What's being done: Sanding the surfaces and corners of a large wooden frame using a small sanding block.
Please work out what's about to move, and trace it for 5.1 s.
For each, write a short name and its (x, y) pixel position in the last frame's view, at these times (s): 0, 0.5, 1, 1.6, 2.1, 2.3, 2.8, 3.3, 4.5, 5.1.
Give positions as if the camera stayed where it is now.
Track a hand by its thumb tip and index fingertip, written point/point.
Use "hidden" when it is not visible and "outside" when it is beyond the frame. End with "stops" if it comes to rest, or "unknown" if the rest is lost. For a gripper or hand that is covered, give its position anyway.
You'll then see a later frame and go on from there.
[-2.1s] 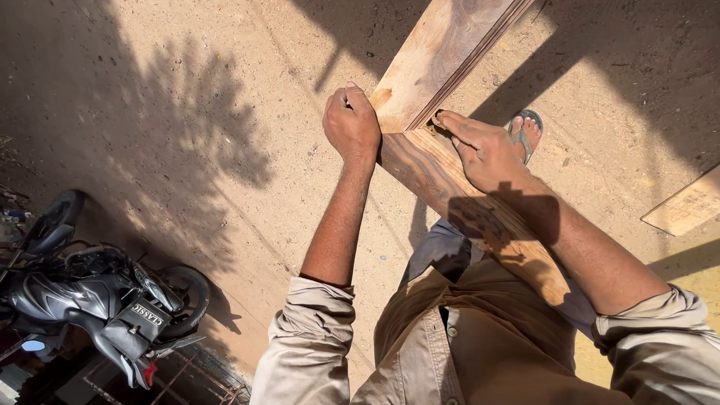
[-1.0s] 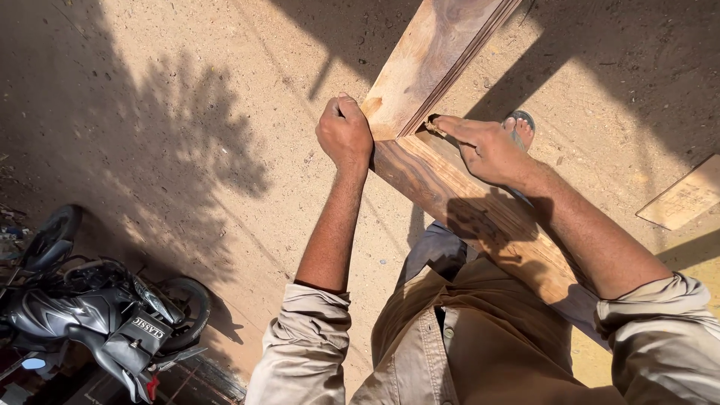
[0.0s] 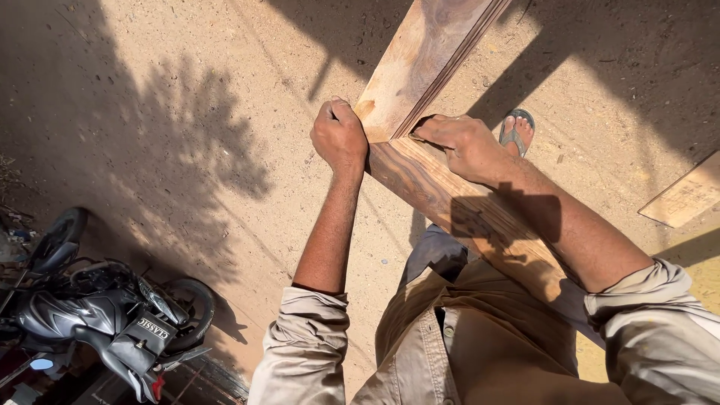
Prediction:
small blue sanding block with brown sandpaper: (420, 134) (429, 121) (448, 147) (425, 132) (471, 118) (458, 121) (440, 130) (476, 127) (469, 89) (475, 71)
right hand: (449, 143)/(418, 132) (464, 129)/(431, 115) (475, 138)/(438, 137) (465, 138)/(431, 134) (473, 122)/(461, 114) (460, 121)/(462, 103) (443, 126)/(448, 107) (479, 122)/(477, 105) (465, 95)/(462, 90) (475, 83)/(476, 58)

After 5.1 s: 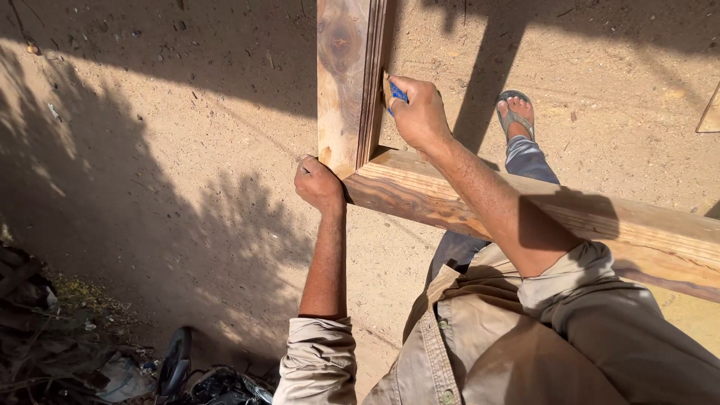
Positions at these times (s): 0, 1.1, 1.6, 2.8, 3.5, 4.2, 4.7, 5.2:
small blue sanding block with brown sandpaper: (393, 92) (397, 74) (404, 88) (388, 107) (508, 130) (679, 321) outside outside
left hand: (307, 160)/(321, 172) (307, 159)/(321, 170) (308, 158)/(323, 168) (308, 158)/(325, 167) (306, 152)/(321, 157) (314, 148)/(316, 150) (469, 203)/(440, 173) (586, 267)/(584, 229)
right hand: (396, 101)/(390, 82) (401, 84)/(393, 63) (407, 90)/(398, 84) (397, 115)/(385, 104) (510, 139)/(505, 119) (674, 331)/(704, 310) outside outside

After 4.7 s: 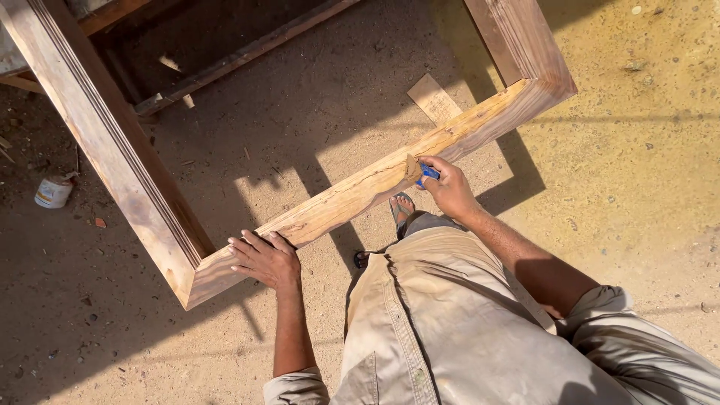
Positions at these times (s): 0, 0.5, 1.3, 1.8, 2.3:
small blue sanding block with brown sandpaper: (421, 171) (451, 160) (320, 201) (193, 324) (24, 235)
left hand: (271, 235)/(242, 233) (351, 214)/(326, 197) (309, 368)/(298, 380) outside outside
right hand: (424, 178)/(420, 160) (451, 166)/(446, 148) (325, 207)/(313, 194) (198, 326)/(186, 316) (28, 239)/(23, 230)

